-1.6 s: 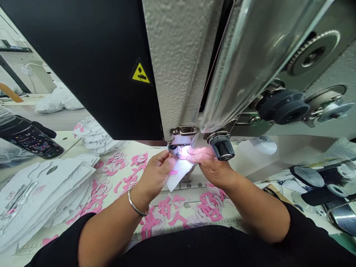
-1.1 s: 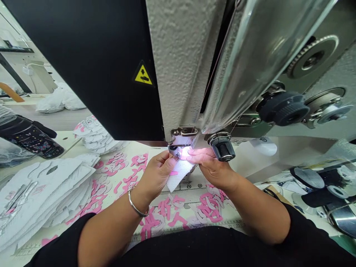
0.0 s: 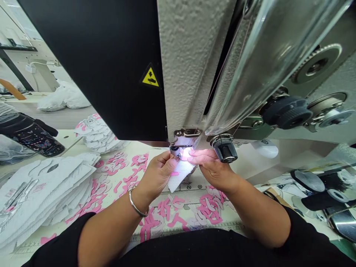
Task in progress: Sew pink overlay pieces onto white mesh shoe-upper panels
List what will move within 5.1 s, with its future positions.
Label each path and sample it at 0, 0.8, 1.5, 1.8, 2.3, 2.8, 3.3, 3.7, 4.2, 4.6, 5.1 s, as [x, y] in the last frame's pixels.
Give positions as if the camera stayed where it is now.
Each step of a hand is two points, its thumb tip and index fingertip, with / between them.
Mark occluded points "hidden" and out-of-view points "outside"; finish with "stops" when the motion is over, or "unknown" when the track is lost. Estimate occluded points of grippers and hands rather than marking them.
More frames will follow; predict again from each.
white mesh shoe-upper panel: [182, 168] [182, 168] [182, 168] [181, 168] [181, 169] [177, 165] [181, 161] [184, 160] [187, 157] [189, 157] [183, 158]
left hand: [179, 158]/[182, 159] [179, 157]/[182, 158] [179, 158]/[181, 159] [178, 158]/[180, 160] [179, 159]/[180, 161] [179, 153]/[180, 159] [172, 160]/[169, 166] [172, 156]/[167, 163] [174, 155]/[170, 163] stops
right hand: [201, 160]/[194, 170] [197, 161]/[189, 167] [199, 158]/[189, 166] [198, 159]/[190, 166] [195, 160]/[185, 162] [196, 167]/[186, 162] [195, 173]/[185, 166] [191, 182]/[181, 165] [189, 179]/[180, 166] [189, 178]/[177, 175] [197, 177]/[183, 168]

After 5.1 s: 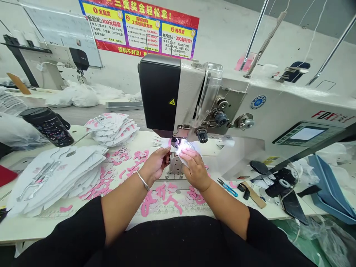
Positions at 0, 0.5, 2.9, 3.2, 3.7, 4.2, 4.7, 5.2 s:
white mesh shoe-upper panel: [179, 150] [174, 158] [179, 169] stops
left hand: [171, 147]/[169, 154] [164, 168]/[163, 175] unknown
right hand: [188, 164]/[179, 154] [193, 161]/[184, 161] unknown

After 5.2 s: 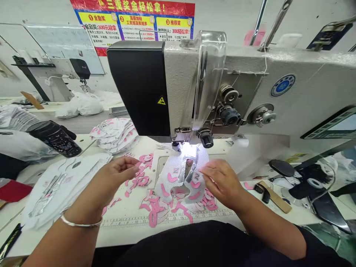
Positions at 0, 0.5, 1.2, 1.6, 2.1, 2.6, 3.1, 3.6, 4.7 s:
white mesh shoe-upper panel: [183, 175] [176, 171] [177, 175] [177, 177] [177, 176] [176, 174] [177, 174] [177, 174] [171, 166]
pink overlay piece: [137, 164] [183, 159] [183, 161] [182, 162] [182, 160] [182, 158] [182, 157] [182, 155] [183, 154]
left hand: [140, 167]/[137, 164] [180, 156]/[176, 158] [179, 159]/[176, 163] [180, 159]/[176, 161] [183, 154]/[177, 151] [184, 152]/[181, 149] [184, 152]/[180, 150] [182, 152]/[179, 150] [166, 153]/[163, 153]
right hand: [206, 177]/[199, 171] [190, 165]/[185, 164] [191, 165]/[183, 164] [190, 166]/[181, 164] [191, 163]/[184, 162] [190, 161]/[184, 159] [191, 161]/[183, 159] [190, 159]/[183, 157] [184, 164]/[182, 155]

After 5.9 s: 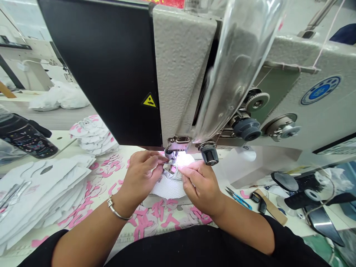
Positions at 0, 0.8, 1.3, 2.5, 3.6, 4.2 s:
white mesh shoe-upper panel: [170, 177] [174, 177] [167, 190] [174, 186] [173, 196] [171, 195]
left hand: [161, 164]/[166, 161] [166, 175]/[170, 167] [171, 177]/[164, 180] [176, 170]/[172, 166] [177, 175]/[176, 176] [177, 172]/[176, 177]
right hand: [186, 176]/[178, 168] [187, 177]/[179, 170] [197, 175]/[191, 166] [201, 173]/[199, 172] [186, 166]/[186, 167] [186, 168]/[186, 169]

